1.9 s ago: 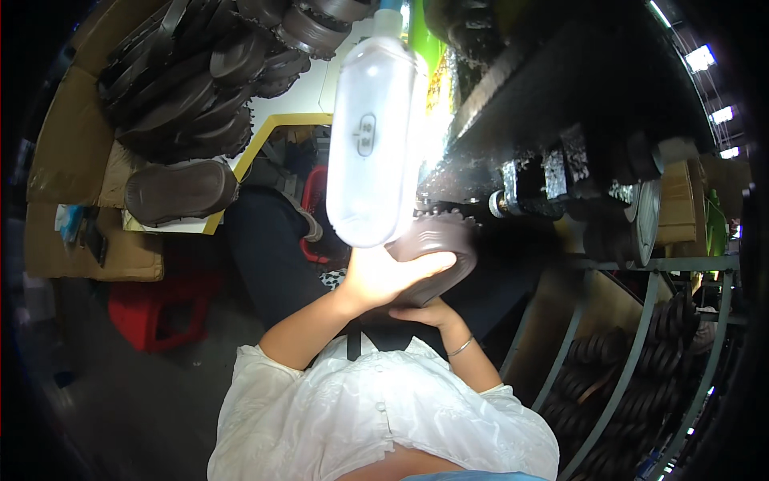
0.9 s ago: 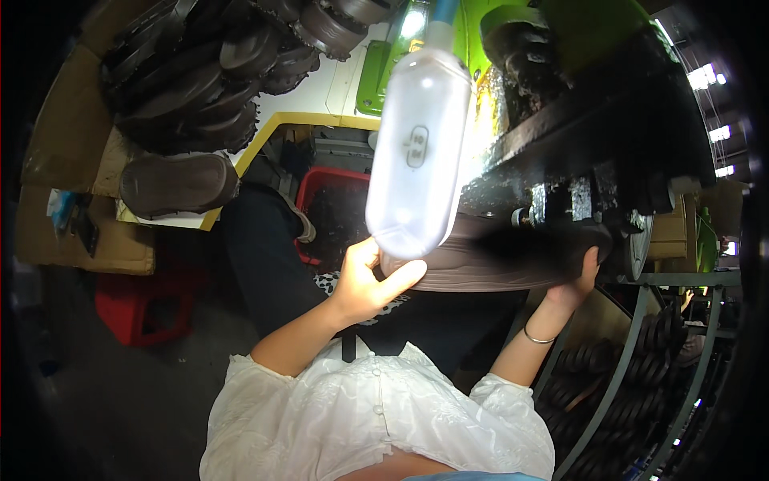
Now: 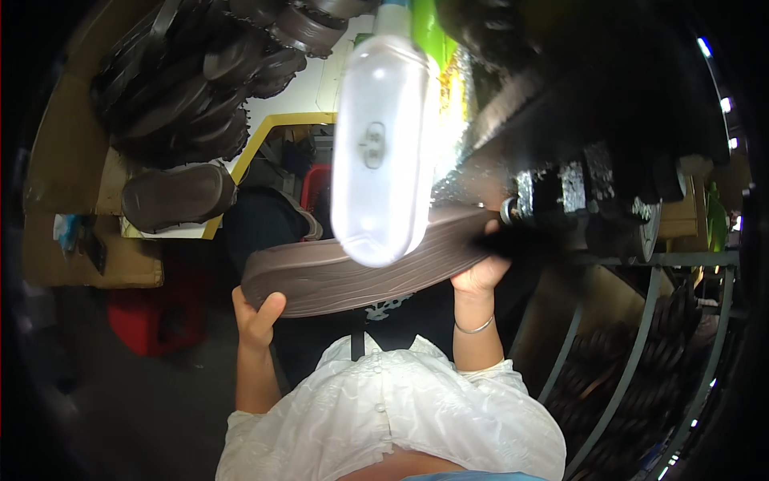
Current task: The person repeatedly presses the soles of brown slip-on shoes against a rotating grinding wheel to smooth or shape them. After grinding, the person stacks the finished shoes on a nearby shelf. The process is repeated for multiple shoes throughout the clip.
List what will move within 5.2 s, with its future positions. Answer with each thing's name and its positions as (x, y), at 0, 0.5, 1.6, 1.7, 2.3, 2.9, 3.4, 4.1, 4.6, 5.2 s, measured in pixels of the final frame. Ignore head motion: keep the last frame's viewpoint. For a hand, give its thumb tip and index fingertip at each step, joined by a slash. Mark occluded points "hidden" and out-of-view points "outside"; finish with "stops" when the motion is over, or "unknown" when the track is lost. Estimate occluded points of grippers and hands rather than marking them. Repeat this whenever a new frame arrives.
brown shoe sole: (373, 272) (368, 265) (469, 247) (468, 247) (466, 223) (379, 224) (423, 241) (484, 252) (470, 243) (463, 242)
left hand: (277, 296)/(279, 270) (299, 312)/(293, 292) (396, 260)/(394, 245) (394, 262)/(392, 245) (385, 262)/(385, 253) (299, 260)/(296, 248) (396, 279)/(386, 266) (399, 242)/(404, 245) (376, 213)/(385, 218) (429, 264)/(408, 231)
right hand: (495, 233)/(485, 203) (433, 235)/(431, 201) (569, 251)/(564, 223) (573, 244)/(568, 216) (568, 195)/(545, 168) (514, 190)/(500, 161) (449, 192)/(475, 151) (580, 269)/(557, 223) (573, 256)/(558, 208) (562, 243)/(534, 206)

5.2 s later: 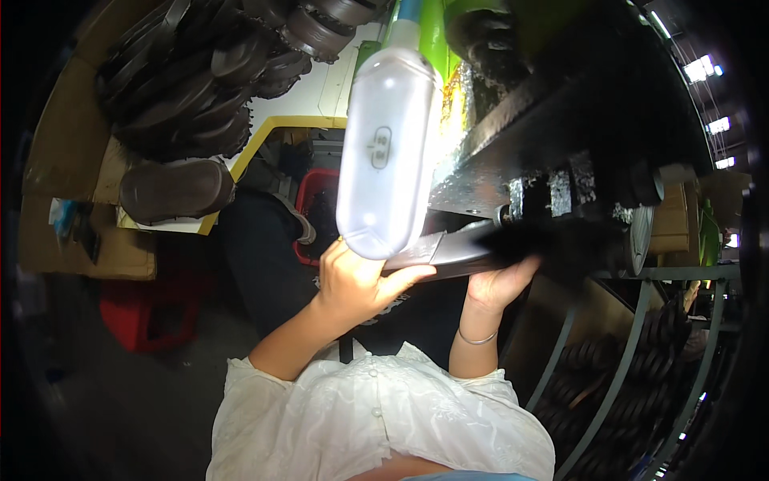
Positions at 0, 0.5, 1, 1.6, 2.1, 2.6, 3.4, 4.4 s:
brown shoe sole: (457, 250) (415, 271) (365, 270) (394, 279) (364, 247) (457, 254) (387, 257) (467, 221)
left hand: (422, 271)/(404, 237) (369, 247)/(347, 214) (328, 268)/(307, 238) (360, 299)/(343, 280) (336, 234)/(344, 218) (375, 271)/(369, 238) (294, 263)/(297, 243) (409, 300)/(420, 257)
right hand: (553, 255)/(527, 218) (506, 259)/(488, 222) (437, 260)/(439, 226) (438, 252)/(426, 230) (369, 268)/(368, 239) (550, 249)/(567, 230) (501, 236)/(503, 211) (411, 282)/(483, 236)

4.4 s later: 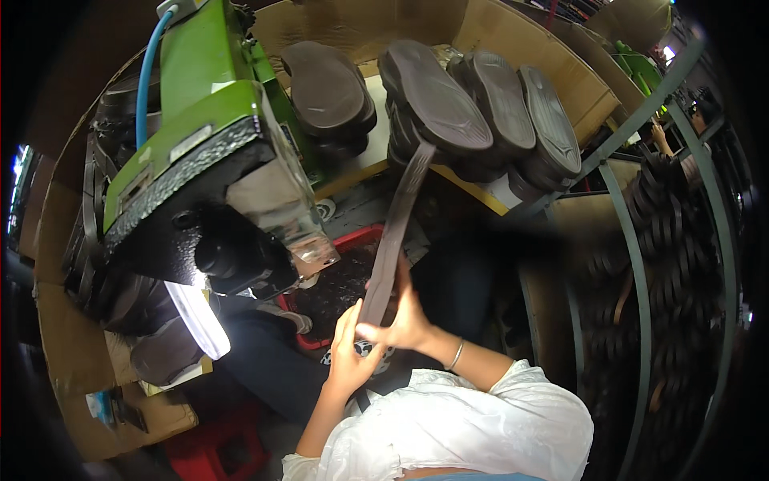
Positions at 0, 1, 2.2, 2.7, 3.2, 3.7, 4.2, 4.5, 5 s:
brown shoe sole: (393, 240) hidden hidden hidden (458, 90) (458, 90) (458, 90) hidden hidden
brown shoe sole: (166, 351) (196, 353) (350, 323) (384, 281) (327, 308) (355, 334) (354, 313) (370, 305) (386, 281)
left hand: (381, 338)/(362, 301) (246, 355)/(222, 356) (345, 303)/(333, 288) (346, 318)/(330, 291) (259, 332)/(261, 308) (358, 329)/(329, 312) (350, 304)/(330, 292) (336, 306)/(327, 300) (334, 326)/(322, 304)
right hand: (363, 326)/(400, 250) (354, 287)/(352, 262) (362, 384)/(352, 374) (495, 246)/(487, 212) (393, 300)/(381, 283) (360, 289)/(356, 288) (385, 367)/(364, 342) (454, 319)/(443, 306) (509, 208)/(484, 187)

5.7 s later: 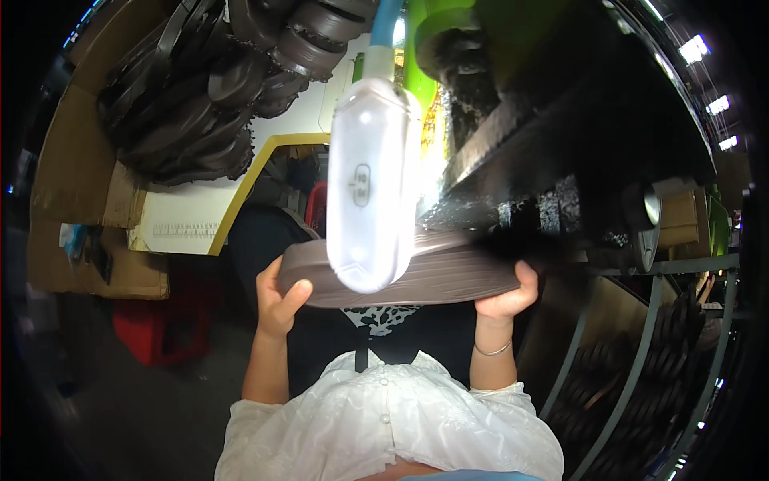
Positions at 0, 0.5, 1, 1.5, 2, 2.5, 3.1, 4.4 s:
brown shoe sole: (408, 272) (382, 276) (420, 285) (458, 280) (466, 264) (427, 267) (341, 275) (363, 288)
left hand: (305, 282)/(307, 254) (289, 301)/(289, 278) (418, 273)/(410, 239) (412, 268)/(410, 254) (384, 279)/(386, 275) (338, 284)/(348, 280) (254, 279)/(260, 274) (357, 285)/(353, 240)
right hand: (521, 265)/(510, 232) (455, 265)/(452, 243) (430, 250)/(419, 228) (510, 314)/(501, 292) (590, 234)/(570, 214) (565, 229)/(552, 187) (444, 274)/(439, 221) (388, 260)/(385, 255)

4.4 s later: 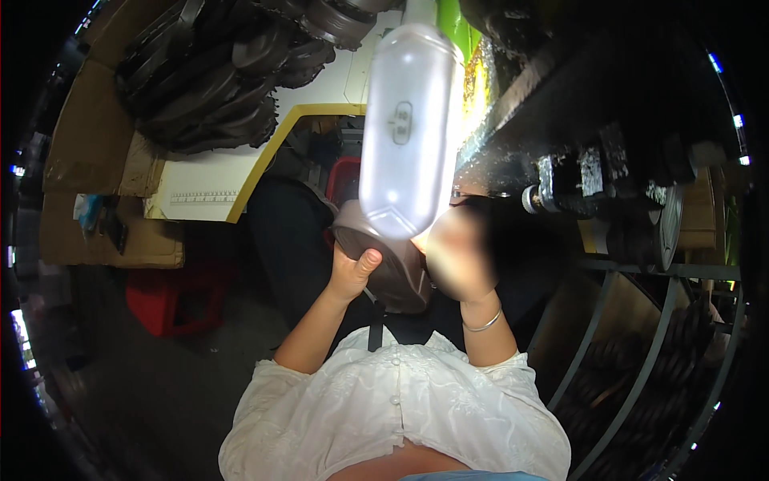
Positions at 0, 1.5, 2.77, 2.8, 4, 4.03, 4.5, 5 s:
brown shoe sole: (384, 257) (376, 234) (654, 166) (654, 166) (654, 166) (654, 166) (652, 154) (640, 245)
double stack of brown shoe soles: hidden (656, 205) (656, 205) (656, 205) (639, 199) (639, 198) (628, 186) (618, 274)
left hand: (377, 256)/(375, 211) (276, 217)/(304, 190) (469, 247)/(470, 241) (466, 239)/(465, 234) (582, 142)/(581, 139) (587, 141)/(585, 139) (592, 125)/(588, 134) (575, 200)/(572, 198)
right hand: (411, 231)/(408, 226) (438, 265)/(433, 246) (651, 242)/(661, 235) (637, 235)/(650, 229) (647, 250)/(638, 233) (651, 253)/(640, 234) (661, 231)/(639, 219) (634, 317)/(609, 293)

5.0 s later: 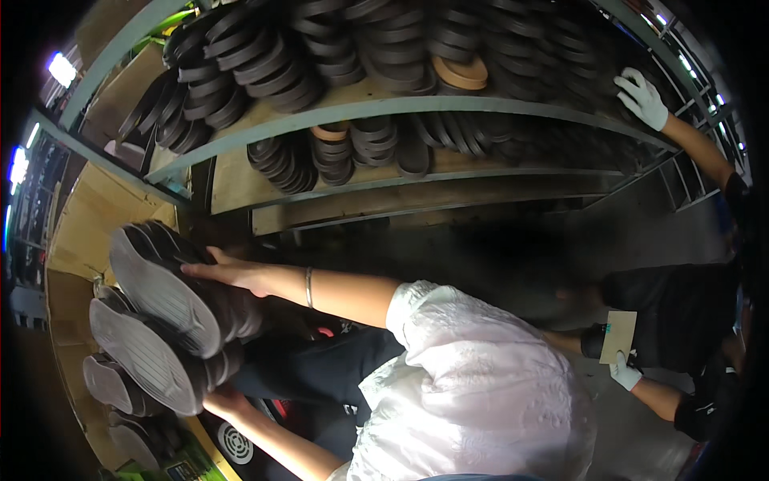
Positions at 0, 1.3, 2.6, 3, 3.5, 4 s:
brown shoe sole: (147, 355) (325, 331) (314, 262) (319, 230) hidden hidden
double stack of brown shoe soles: (180, 319) (312, 300) (314, 245) (316, 223) (300, 221) (293, 217)
left hand: (183, 379)/(185, 357) (297, 343)/(309, 325) (280, 240)/(297, 248) (276, 207)/(290, 211) (270, 233)/(266, 231) (270, 240)/(282, 241)
right hand: (187, 269)/(213, 252) (349, 250)/(348, 245) (369, 209)/(360, 223) (351, 176)/(339, 188) (369, 204)/(360, 193) (364, 194)/(356, 196)

